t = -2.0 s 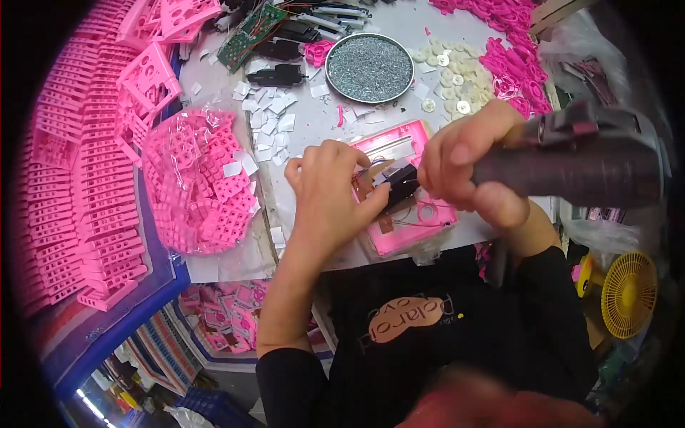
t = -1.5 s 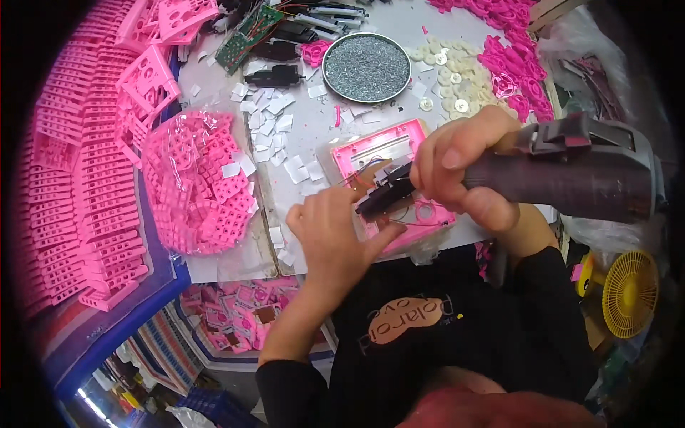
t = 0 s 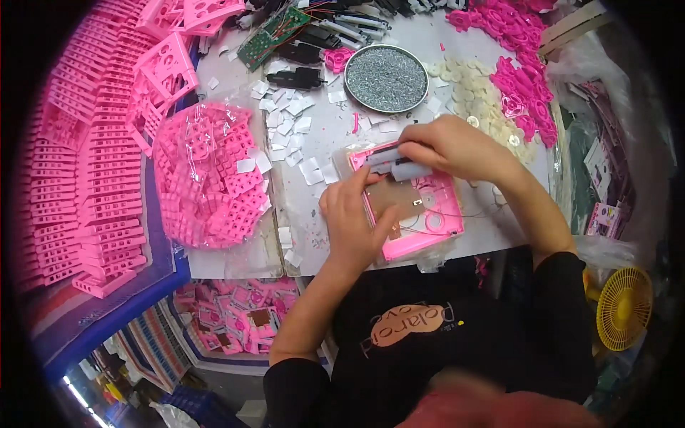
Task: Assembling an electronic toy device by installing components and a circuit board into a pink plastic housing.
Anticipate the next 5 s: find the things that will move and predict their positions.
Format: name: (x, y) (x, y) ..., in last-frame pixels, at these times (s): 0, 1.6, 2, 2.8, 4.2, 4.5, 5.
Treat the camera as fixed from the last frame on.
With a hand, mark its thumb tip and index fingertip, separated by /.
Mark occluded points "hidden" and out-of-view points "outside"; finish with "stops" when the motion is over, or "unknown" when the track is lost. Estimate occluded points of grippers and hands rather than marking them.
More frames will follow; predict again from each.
electric screwdriver: hidden (558, 67) (577, 144) (500, 94) (543, 10) stops
pink plastic housing with circuit board: (407, 201) (439, 192) (442, 195) (437, 205) hidden hidden hidden
black and grey roller mechanism: (394, 163) (432, 145) (432, 145) hidden hidden hidden hidden
pink plastic housing: hidden hidden hidden hidden (41, 136) (61, 114) (55, 145)
left hand: (391, 207)/(362, 168) (403, 124)/(400, 122) (418, 182)/(417, 176) (408, 167)/(399, 147) (243, 144)/(186, 107) (79, 135)/(68, 146) (74, 123)/(73, 121)
right hand: (404, 157)/(409, 151) (469, 103)/(446, 46) (472, 176)/(457, 113) (399, 133)/(407, 119) (437, 179)/(435, 175) (436, 178)/(437, 176) (439, 184)/(433, 168)

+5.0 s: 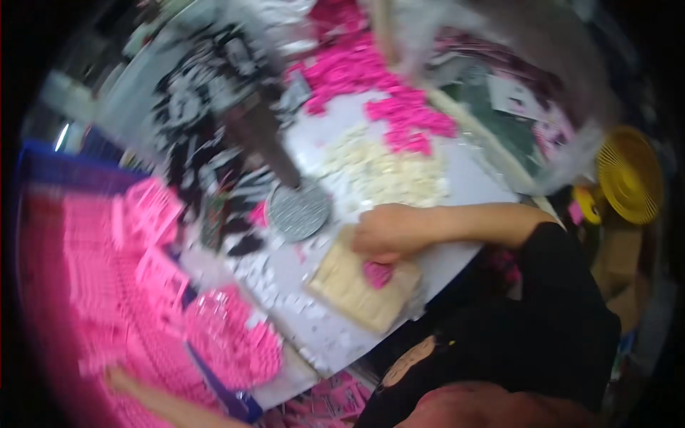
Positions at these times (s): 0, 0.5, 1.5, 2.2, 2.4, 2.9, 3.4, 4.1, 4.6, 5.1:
pink plastic housing: (104, 358) (270, 331) (315, 311) (312, 303) (312, 303) (314, 313) (303, 314) (305, 320) (304, 305) (308, 304)
Hello Kitty printed card: (516, 98) (503, 92) (309, 327) (299, 330) (298, 333) (306, 339) (301, 334) (297, 343) (296, 329) (301, 330)
left hand: (109, 339)/(107, 337) (262, 380)/(229, 368) (311, 346)/(320, 331) (335, 323)/(278, 317) (337, 324)/(279, 320) (343, 323)/(286, 317) (267, 336)/(273, 327) (249, 347)/(261, 315) (254, 335)/(266, 317) (287, 338)/(301, 322)
right hand: (383, 255)/(370, 247) (501, 103)/(499, 94) (351, 295)/(331, 255) (347, 328)/(318, 280) (350, 332)/(317, 281) (356, 334)/(313, 293) (369, 325)/(331, 301) (385, 335)/(338, 305) (361, 323)/(338, 300) (365, 322)/(339, 299)

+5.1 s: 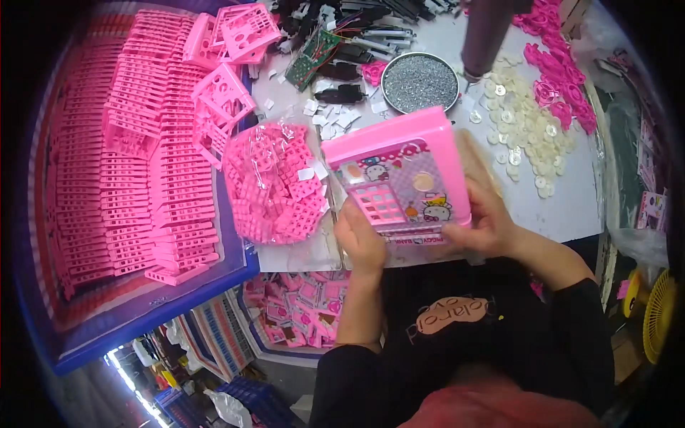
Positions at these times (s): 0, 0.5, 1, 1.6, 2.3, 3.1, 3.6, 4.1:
electric screwdriver: (487, 32) (487, 32) (487, 32) (487, 32) (487, 32) (487, 32) (486, 43) (589, 172)
pink plastic housing: (398, 177) (451, 200) (448, 190) (449, 191) (450, 191) (450, 193) (450, 193) (448, 186)
left hand: (351, 200)/(373, 192) (410, 236)/(417, 218) (444, 258)/(453, 219) (451, 242)/(458, 210) (445, 200)/(440, 199) (404, 88)/(399, 87) (419, 81)/(412, 82) (465, 206)/(468, 201)
right hand: (444, 231)/(433, 192) (488, 178)/(474, 158) (479, 187)/(461, 157) (477, 111)/(474, 101) (477, 188)/(479, 182) (471, 187)/(470, 172) outside (517, 207)/(513, 169)

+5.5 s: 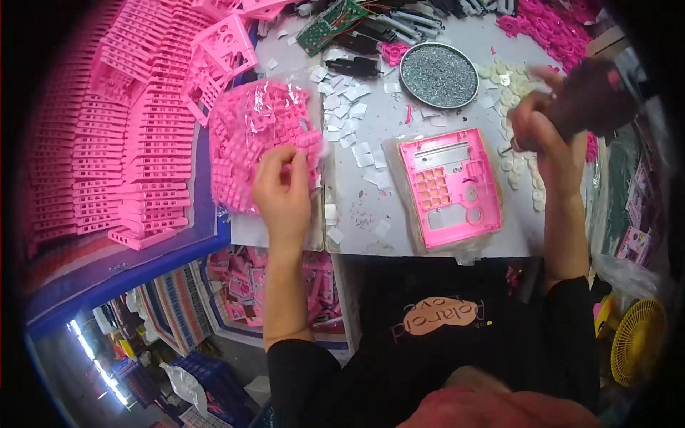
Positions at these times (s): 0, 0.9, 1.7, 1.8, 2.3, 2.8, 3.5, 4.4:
electric screwdriver: (586, 102) hidden (619, 87) stops
pink button keypad: (303, 148) (435, 188) hidden hidden hidden (449, 190) stops
green and brown circuit board with wires: (330, 27) (330, 27) (330, 27) (330, 27) (353, 16) (358, 37) (378, 183) (351, 190)
left hand: (299, 153)/(298, 150) (423, 213)/(422, 202) (330, 139)/(333, 127) (290, 67)/(290, 66) (335, 27)/(320, 30) (346, 51)/(347, 32) (375, 192)/(383, 177) (329, 200)/(347, 182)
right hand: (534, 125)/(535, 78) (436, 182)/(438, 169) (432, 254)/(429, 187) (432, 253)/(429, 184) (433, 246)/(429, 185) (446, 154)/(421, 113) (459, 151)/(440, 159) (402, 153)/(403, 172)

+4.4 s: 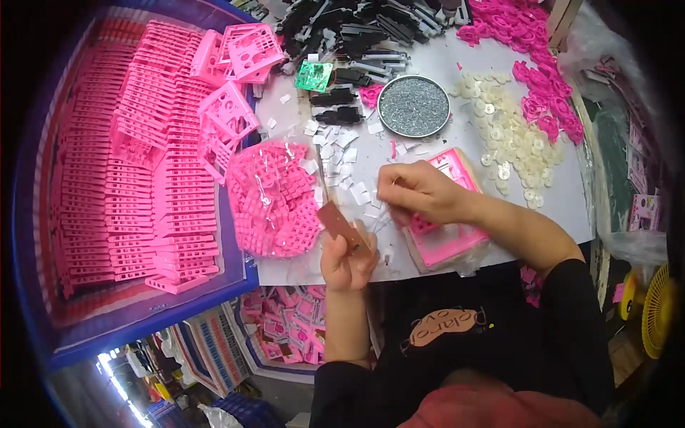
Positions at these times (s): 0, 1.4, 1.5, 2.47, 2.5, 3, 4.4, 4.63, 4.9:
electric screwdriver: (451, 5) (451, 5) (451, 5) (451, 5) (451, 5) (451, 5) (451, 5) (503, 68) (526, 154)
green and brown circuit board with wires: (342, 228) (456, 273) (443, 268) (429, 214) (429, 214) (422, 208) (430, 209) (432, 209) (424, 207)
left hand: (329, 239)/(342, 221) (445, 281)/(452, 271) (442, 286)/(450, 267) (407, 262)/(403, 243) (407, 261)/(403, 241) (435, 255)/(427, 230) (425, 225)/(424, 220) stops
right hand: (380, 189)/(386, 205) (465, 295)/(431, 254) (456, 273)/(430, 256) (424, 204)/(417, 191) (423, 205)/(417, 191) (446, 244)/(429, 215) (527, 167)/(515, 128) (521, 94)/(481, 21) (438, 199)/(440, 176)

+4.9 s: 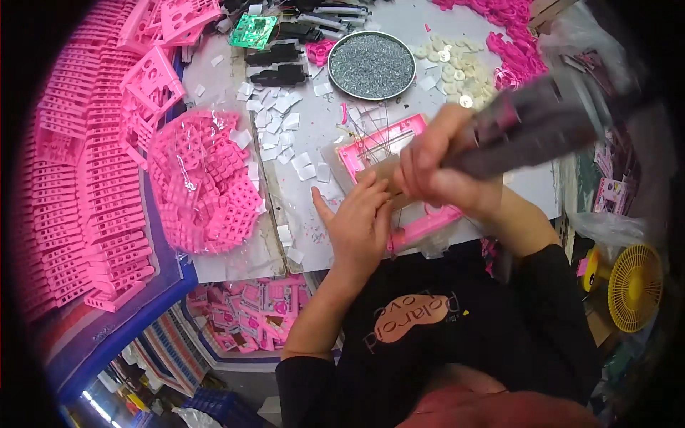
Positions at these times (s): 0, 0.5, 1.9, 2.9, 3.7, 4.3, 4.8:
electric screwdriver: (519, 131) (513, 160) (546, 153) (523, 157) (527, 176) (469, 132) (456, 105)
left hand: (385, 204)/(386, 199) (389, 204)/(386, 198) (390, 197)/(388, 192) (358, 76)/(352, 76) (383, 214)/(380, 214) (395, 255)/(380, 256) (380, 242)/(374, 234)
right hand: (423, 180)/(424, 149) (407, 207)/(407, 181) (430, 202)/(431, 165) (426, 199)/(429, 171) (423, 234)/(417, 202) (355, 194)/(365, 172) (352, 178)/(354, 143)

